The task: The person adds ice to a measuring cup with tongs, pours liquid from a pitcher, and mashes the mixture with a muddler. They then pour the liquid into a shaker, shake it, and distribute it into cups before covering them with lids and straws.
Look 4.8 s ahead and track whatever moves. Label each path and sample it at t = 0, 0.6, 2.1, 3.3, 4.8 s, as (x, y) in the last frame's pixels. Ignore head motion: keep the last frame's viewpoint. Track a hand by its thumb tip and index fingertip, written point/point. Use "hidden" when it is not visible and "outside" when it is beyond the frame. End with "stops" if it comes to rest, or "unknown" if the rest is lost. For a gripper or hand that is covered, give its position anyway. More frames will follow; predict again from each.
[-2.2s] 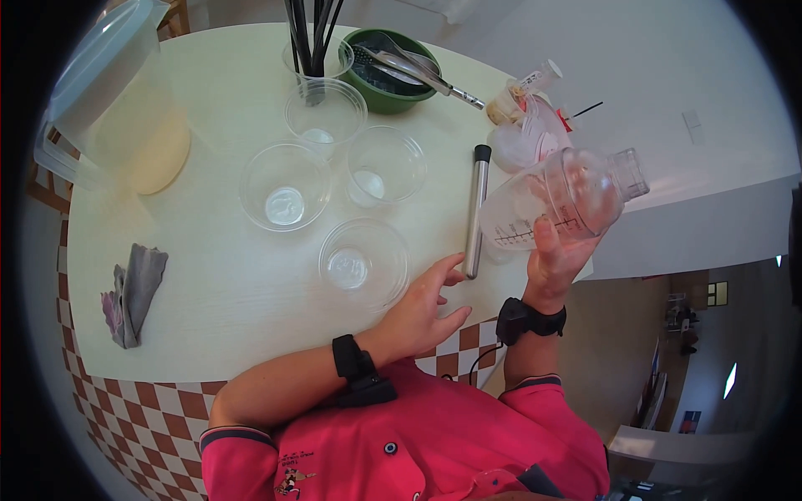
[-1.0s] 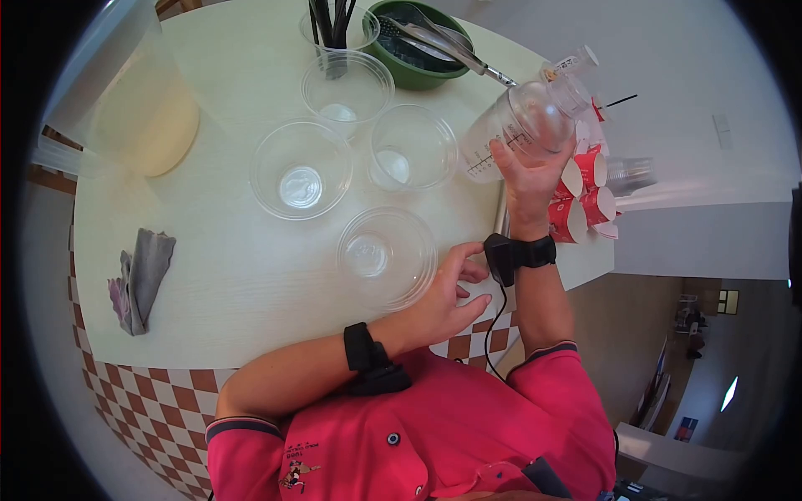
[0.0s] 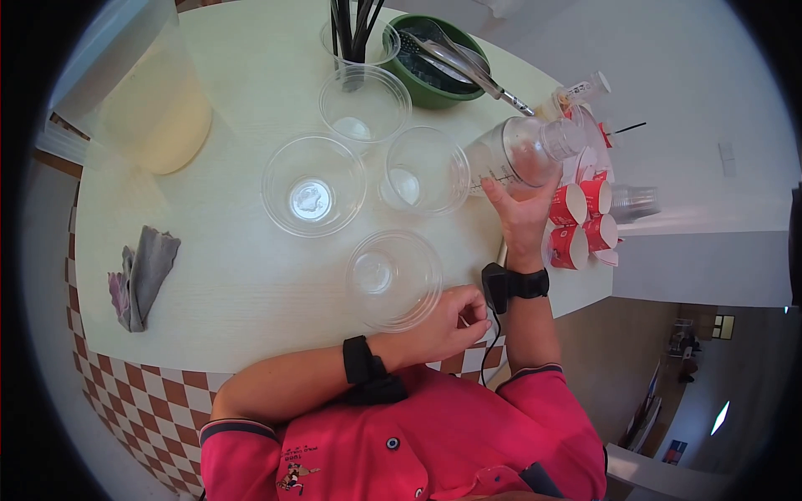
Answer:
clear plastic cup: (315, 185) (315, 185) (315, 185) (315, 185) (169, 208)
red paper cup sleeve: (569, 247) (569, 247) (569, 247) (569, 247) (336, 368)
left hand: (485, 326)/(476, 320) (495, 321)/(469, 337) (479, 339)/(460, 348) (395, 463)/(401, 448) (194, 252)/(173, 235)
right hand: (482, 185)/(548, 140) (494, 271)/(489, 270) (469, 289)/(463, 292) (577, 265)/(585, 257) (405, 408)/(404, 403)

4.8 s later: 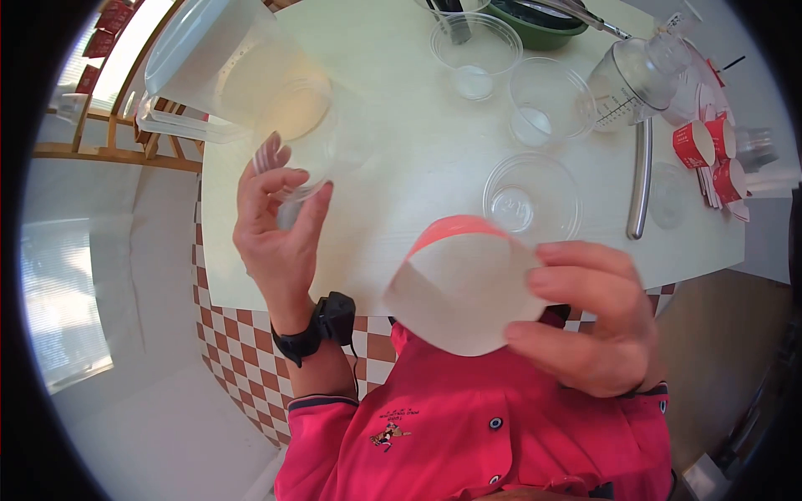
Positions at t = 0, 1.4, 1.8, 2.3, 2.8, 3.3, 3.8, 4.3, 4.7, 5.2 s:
clear plastic cup: (296, 148) (344, 201) (361, 130) (358, 121) stops
clear plastic cup: (531, 203) (531, 203) (531, 203) (531, 203) (531, 203) (428, 191) (459, 200) (461, 204) stops
red paper cup sleeve: (466, 286) (357, 210) (369, 140) stops
red paper cup sleeve: (693, 144) (693, 144) (693, 144) (693, 144) (710, 146) (520, 221) (465, 200) (460, 205) stops
left hand: (325, 189)/(302, 174) (360, 246)/(342, 208) (356, 169)/(337, 133) (326, 236)/(301, 199) (500, 256)/(511, 204) (443, 252)/(392, 224) (451, 251)/(434, 227) (432, 259)/(432, 227) (423, 256)/(394, 169) (372, 242)/(326, 163)
right hand: (535, 339)/(534, 326) (451, 286)/(446, 276) (458, 298)/(458, 292) (703, 207)/(714, 196) (711, 173)/(714, 168) (561, 254)/(568, 247) (523, 245)/(525, 228) (539, 248)/(543, 233) (716, 197)/(719, 188) (738, 191)/(739, 189)

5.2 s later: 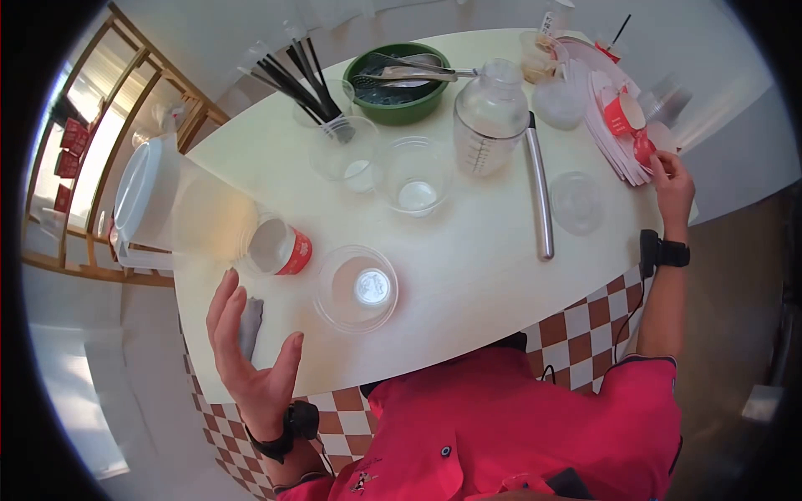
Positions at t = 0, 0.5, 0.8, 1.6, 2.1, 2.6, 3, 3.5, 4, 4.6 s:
clear plastic cup: (347, 153) (346, 154) (315, 178) (264, 164) (292, 178) (307, 184) stops
clear plastic cup: (415, 175) (415, 175) (415, 175) (415, 175) (415, 175) (415, 175) (415, 175) (415, 175) (409, 177) (395, 180)
red paper cup sleeve: (654, 144) (529, 203) (406, 189) (314, 208) (322, 194) stops
red paper cup sleeve: (624, 114) (624, 114) (624, 114) (624, 114) (624, 114) (624, 114) (625, 116) (635, 115) (471, 228) (415, 205)
left hand: (292, 332)/(241, 287) (330, 196)/(320, 166) (314, 182)/(298, 170) (259, 213)/(243, 199) (285, 219)/(270, 204) (293, 225)/(280, 205) (290, 227)/(280, 197) (365, 222)/(368, 189) (386, 204)/(388, 200) (371, 226)/(376, 221)
right hand: (654, 157)/(656, 153) (556, 252)/(557, 231) (447, 245)/(440, 222) (338, 214)/(336, 200) (449, 232)/(438, 204) (626, 179)/(630, 152) (624, 131)/(630, 121) (644, 147)/(641, 141) (504, 257)/(509, 256) (468, 284)/(467, 277)

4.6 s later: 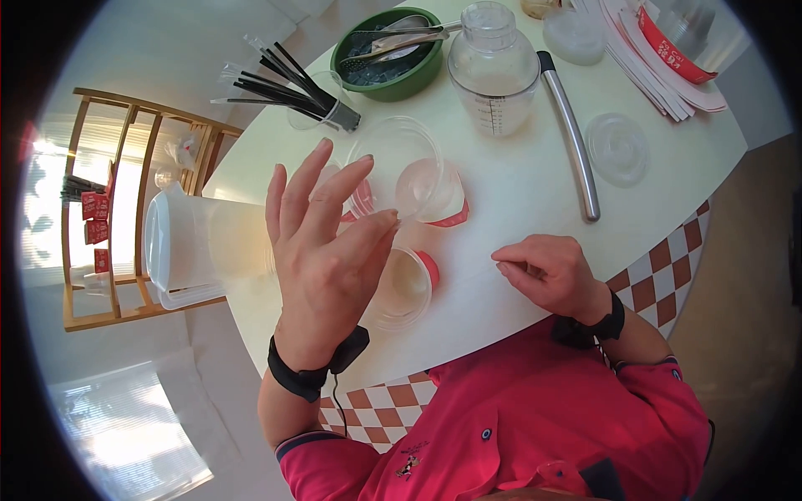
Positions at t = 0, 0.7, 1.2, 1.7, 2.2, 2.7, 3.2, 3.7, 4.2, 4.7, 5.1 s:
clear plastic cup: (399, 170) (424, 191) (424, 173) stops
left hand: (381, 228)/(383, 225) (412, 247)/(411, 227) (392, 255)/(415, 235) (398, 243)/(417, 218) (398, 237)/(416, 206) (327, 292)/(290, 257) (339, 300)/(321, 272) (342, 300)/(323, 275) (365, 308)/(348, 281) (311, 340)/(294, 336) (366, 343)/(356, 339)
right hand: (504, 266)/(500, 260) (503, 263)/(499, 258) (502, 263)/(499, 258) (502, 264)/(500, 258) (503, 264)/(500, 258) (499, 264)/(496, 257) (500, 263)/(497, 258) (499, 265)/(496, 258) (497, 266)/(493, 259) (520, 260)/(513, 252) (523, 48)/outside

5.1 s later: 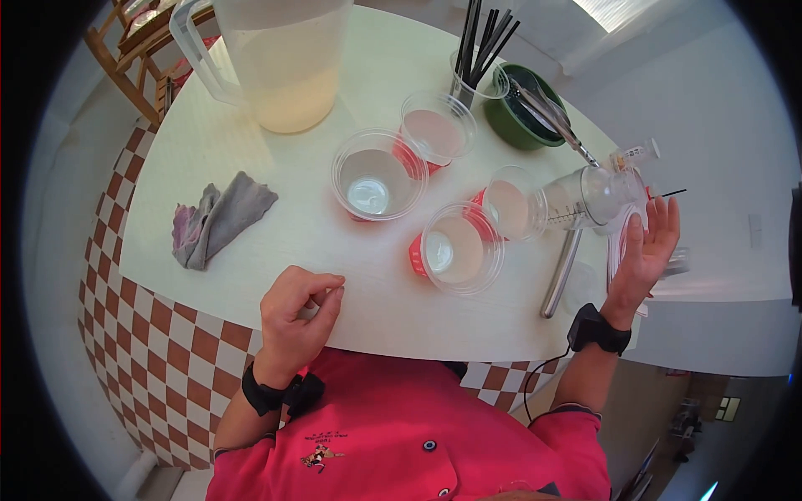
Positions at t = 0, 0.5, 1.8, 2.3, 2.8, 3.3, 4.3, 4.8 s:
clear plastic cocktail shaker: (578, 200) (578, 200) (578, 200) (578, 200) (578, 200) (582, 199) (482, 327) (451, 342)
small clear shaker cap: (625, 188) (624, 188) (595, 265) (588, 241) hidden hidden (589, 247) (589, 247)
left hand: (333, 290)/(336, 279) (336, 293)/(338, 285) (325, 291)/(327, 284) (327, 287)/(329, 280) (329, 284)/(331, 278) (336, 284)/(339, 278) (471, 416)/(497, 307) (450, 406)/(475, 300)
right hand: (634, 217)/(666, 199) (612, 177)/(626, 163) (584, 263)/(598, 258) (577, 248)/(590, 234) (600, 239)/(636, 212) (569, 202)/(640, 186) (536, 433)/(680, 309) (499, 460)/(676, 339)

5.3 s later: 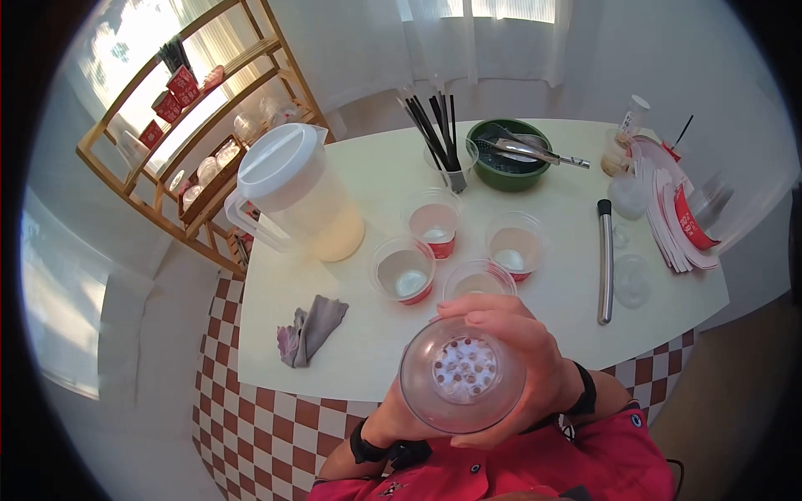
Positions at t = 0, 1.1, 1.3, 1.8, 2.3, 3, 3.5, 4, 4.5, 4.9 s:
clear plastic cocktail shaker: (461, 376) (292, 372) (299, 361) (321, 331) (320, 323) (319, 315) (318, 312) (313, 310) stops
left hand: (488, 421)/(455, 321) (352, 396)/(285, 338) (354, 386)/(292, 341) (347, 353)/(296, 301) (332, 348)/(296, 287) (325, 337)/(298, 276) (321, 334)/(297, 272) (316, 334)/(290, 270) (310, 330)/(284, 269) (321, 334)/(287, 274)
right hand: (444, 421)/(468, 310) (442, 433)/(437, 428) (439, 434)/(437, 432) (439, 425)/(438, 426) stops

